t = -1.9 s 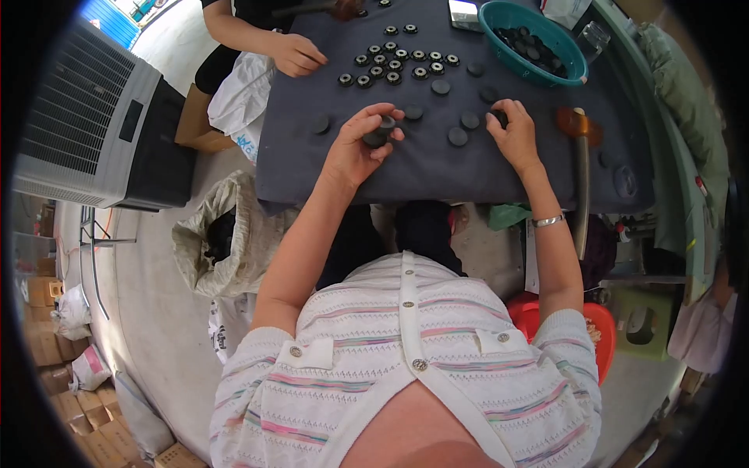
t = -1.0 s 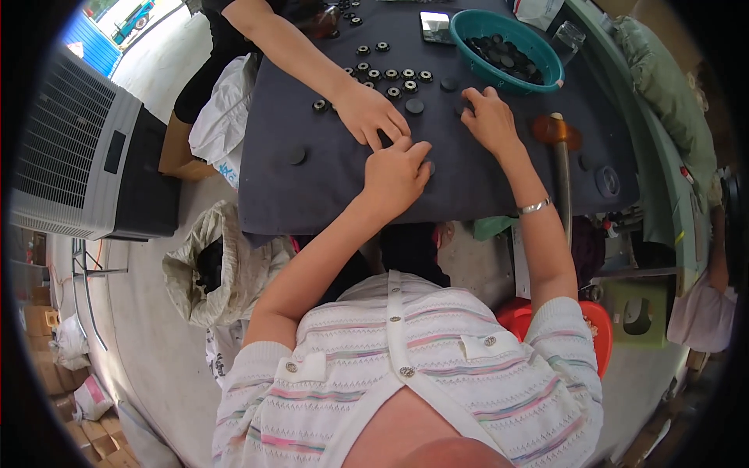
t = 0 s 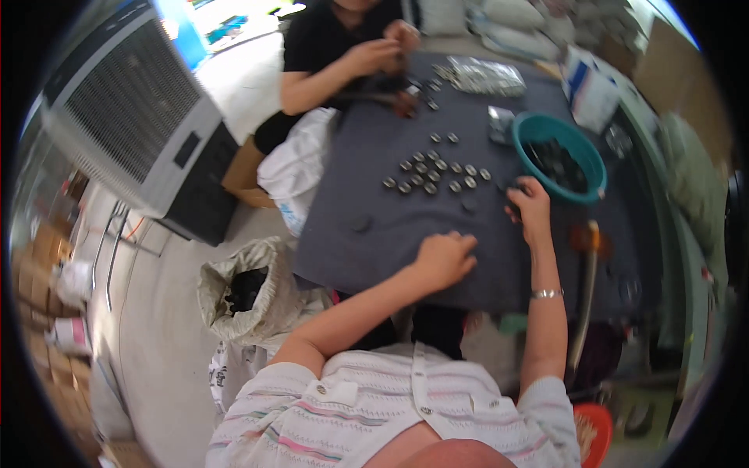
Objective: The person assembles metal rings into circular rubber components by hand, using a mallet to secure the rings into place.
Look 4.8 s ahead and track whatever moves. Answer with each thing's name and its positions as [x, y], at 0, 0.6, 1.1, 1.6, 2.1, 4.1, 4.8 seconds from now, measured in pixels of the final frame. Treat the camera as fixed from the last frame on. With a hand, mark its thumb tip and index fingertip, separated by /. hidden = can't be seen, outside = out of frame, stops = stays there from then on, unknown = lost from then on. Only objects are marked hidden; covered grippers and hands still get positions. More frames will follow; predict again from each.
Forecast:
black capped rubber wheel: [506, 185] [495, 179] [478, 193] stops
black capped rubber wheel: hidden hidden hidden [455, 215] [447, 216] [436, 237] [432, 247]
left hand: [471, 260]/[471, 243] [470, 269]/[474, 249] [465, 259]/[466, 241] [450, 225]/[450, 205] [451, 230]/[448, 210] [444, 248]/[442, 224] [434, 256]/[437, 237]
right hand: [510, 191]/[514, 183] [495, 184]/[498, 173] [495, 185]/[495, 177] [493, 192]/[493, 180] [492, 201]/[493, 193] [502, 193]/[510, 187] [584, 261]/[591, 259]

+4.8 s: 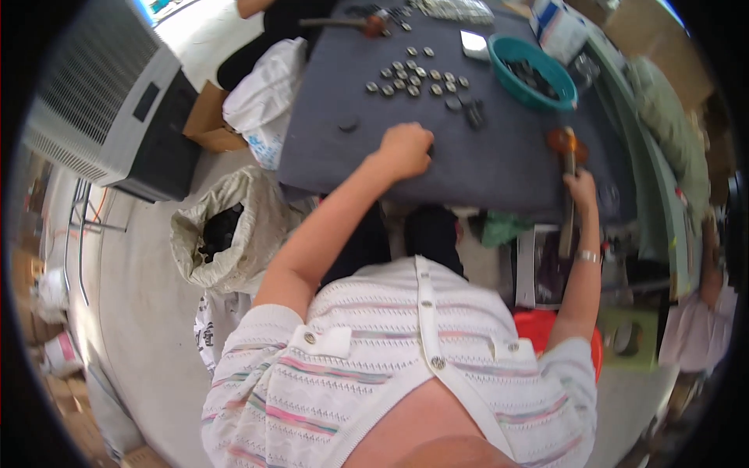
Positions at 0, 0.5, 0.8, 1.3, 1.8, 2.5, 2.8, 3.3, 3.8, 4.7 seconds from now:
amber-headed mallet: [570, 175] [516, 157] [461, 151] [457, 151] [535, 167] [546, 166] stops
black capped rubber wheel: [428, 146] [426, 153] [426, 153] [426, 153] [424, 153] [410, 136] [402, 132] hidden hidden hidden
bunch of black rubber wheels: hidden [397, 142] [386, 135] [388, 140] [390, 141] [394, 142] [388, 142] [394, 151] [386, 154] [340, 162]
left hand: [426, 159]/[427, 142] [417, 151]/[416, 128] [405, 136]/[401, 121] [404, 138]/[403, 128] [424, 162]/[423, 141] [413, 142]/[412, 136] [404, 137]/[406, 130] [395, 127]/[401, 125] [377, 130]/[392, 129] [322, 143]/[341, 130]
right hand: [566, 175]/[571, 175] [512, 175]/[520, 135] [466, 176]/[460, 129] [464, 181]/[458, 136] [525, 171]/[531, 145] [454, 112]/[480, 98] [463, 121]/[473, 110] [436, 124]/[444, 122] [428, 139]/[434, 127] [371, 105]/[370, 102]

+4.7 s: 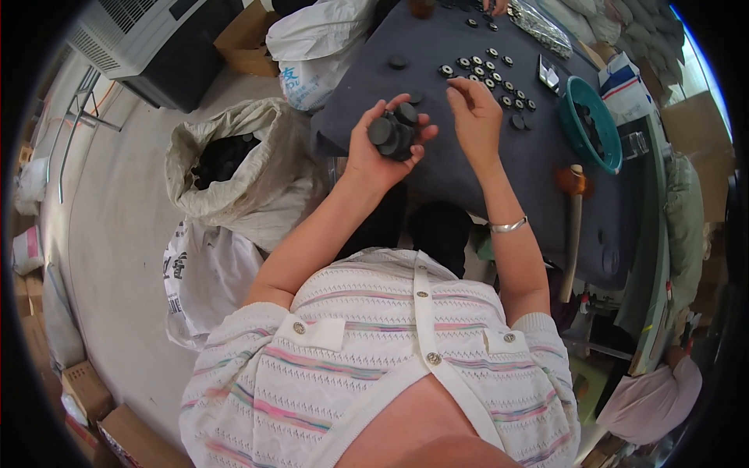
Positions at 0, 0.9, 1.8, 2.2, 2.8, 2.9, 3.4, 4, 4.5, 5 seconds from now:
black capped rubber wheel: [518, 121] [518, 121] [518, 121] [518, 121] [518, 120] [514, 121] [525, 116] [522, 131] [524, 137] hidden
black capped rubber wheel: [528, 122] [528, 122] [528, 122] [538, 123] [554, 125] [553, 124] [549, 123] [528, 139] [534, 143] hidden
bunch of black rubber wheels: [394, 131] [244, 147] hidden hidden hidden hidden hidden hidden hidden hidden
black capped rubber wheel: [414, 97] hidden [477, 121] [513, 131] [555, 146] [553, 147] [551, 146] [534, 165] hidden hidden
left hand: [383, 104]/[409, 98] [223, 134]/[236, 115] [336, 70]/[335, 56] [412, 65]/[406, 51] [506, 124]/[506, 106] [507, 128]/[506, 109] [518, 120]/[516, 113] [511, 145]/[517, 119] [510, 146]/[516, 125] [419, 123]/[433, 132]
right hand: [453, 88]/[452, 84] [409, 93]/[414, 77] [479, 106]/[470, 102] [526, 127]/[530, 117] [557, 132]/[552, 120] [550, 132]/[551, 116] [550, 130]/[546, 116] [532, 139]/[521, 124] [517, 145]/[516, 133] [417, 164]/[423, 132]

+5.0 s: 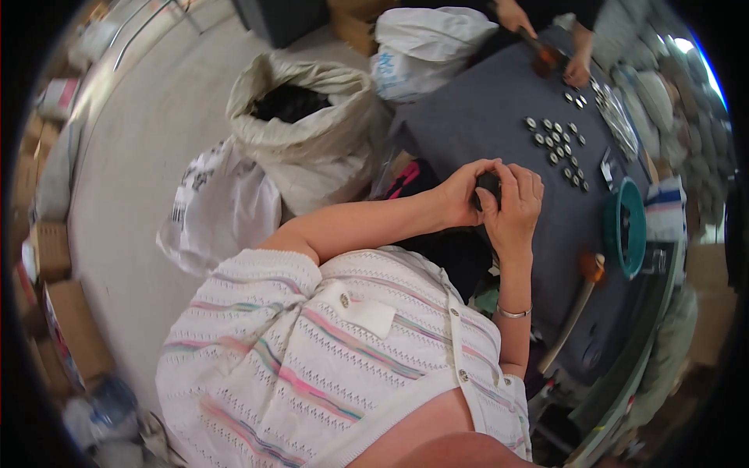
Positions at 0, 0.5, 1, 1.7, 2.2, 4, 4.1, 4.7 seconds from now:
black wheel with metal bearing: hidden hidden [585, 186] [585, 186] [583, 186] hidden hidden [573, 216]
black round cap: hidden hidden hidden hidden hidden [581, 236] [582, 238] [583, 220]
left hand: [491, 157]/[499, 171] [307, 78]/[319, 79] [321, 141]/[324, 141] [461, 109]/[474, 86] [574, 199]/[587, 178] [562, 224]/[577, 210] [561, 225]/[577, 213] [552, 197]/[562, 197]
right hand: [478, 190]/[495, 165] [517, 200]/[533, 182] [579, 270]/[597, 268] [602, 299]/[612, 300] [610, 242]/[616, 239] [569, 240]/[576, 232] [571, 241]/[578, 234] [575, 224]/[581, 216]

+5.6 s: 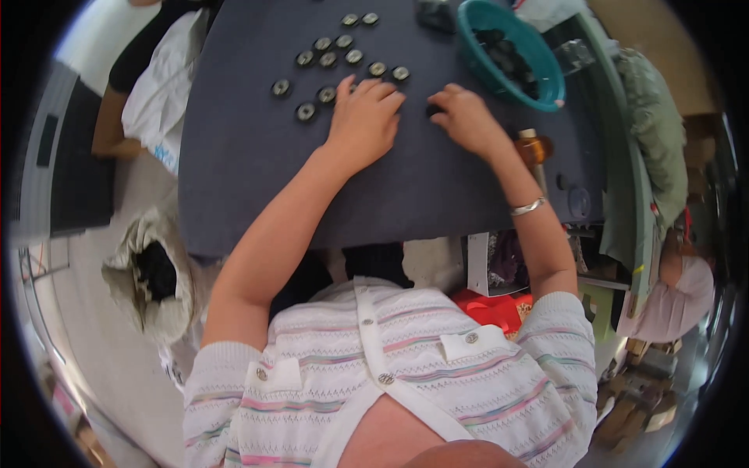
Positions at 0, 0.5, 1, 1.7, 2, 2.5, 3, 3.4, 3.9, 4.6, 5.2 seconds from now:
black round cap: hidden hidden hidden hidden hidden [463, 151] [408, 159] stops
black wheel with metal bearing: hidden hidden hidden [368, 103] [368, 103] [368, 103] [367, 113] [367, 121] [367, 132] [374, 142] [356, 170]
black round cap: hidden hidden hidden hidden hidden hidden hidden hidden hidden [488, 118] [456, 170]
left hand: [395, 115]/[405, 96] [374, 118]/[384, 92] [389, 113]/[398, 97] [405, 155]/[420, 143] [401, 162]/[416, 150] [396, 123]/[402, 107] [367, 110]/[372, 98] [381, 124]/[390, 109] [372, 141]/[377, 125] [374, 151]/[378, 133] [357, 179]/[363, 151]
right hand: [436, 118]/[433, 100] [490, 78]/[496, 77] [513, 90]/[507, 88] [450, 166]/[451, 155] [457, 163]/[456, 158] [459, 163]/[455, 142] [411, 167]/[406, 145] [406, 168]/[409, 152] [490, 72]/[492, 67] [480, 120]/[476, 104] [460, 176]/[457, 154]

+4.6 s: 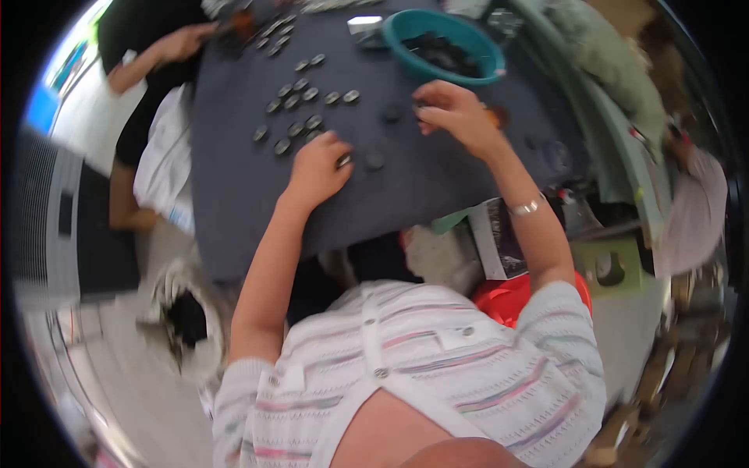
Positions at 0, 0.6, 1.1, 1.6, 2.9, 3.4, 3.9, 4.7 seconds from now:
black wheel with metal bearing: [343, 160] [332, 186] hidden hidden hidden hidden hidden hidden
black round cap: [420, 105] [418, 161] [327, 190] [332, 186] [330, 186] [330, 186] [330, 186] hidden
black wheel with metal bearing: [282, 146] [282, 146] [282, 146] [283, 147] [297, 176] [289, 172] [288, 175] hidden
black round cap: hidden hidden hidden hidden hidden [343, 128] [305, 158] [287, 183]
left hand: [344, 167]/[343, 152] [334, 192]/[332, 168] [304, 169]/[300, 158] [284, 166]/[281, 147] [300, 181]/[296, 168] [294, 179]/[290, 159] [274, 166]/[267, 151] [266, 165]/[262, 153]
right hand: [417, 110]/[411, 99] [425, 167]/[417, 149] [341, 195]/[327, 178] [344, 197]/[334, 175] [433, 73]/[436, 70] [346, 139]/[339, 123] [313, 164]/[295, 152] [297, 188]/[292, 178]

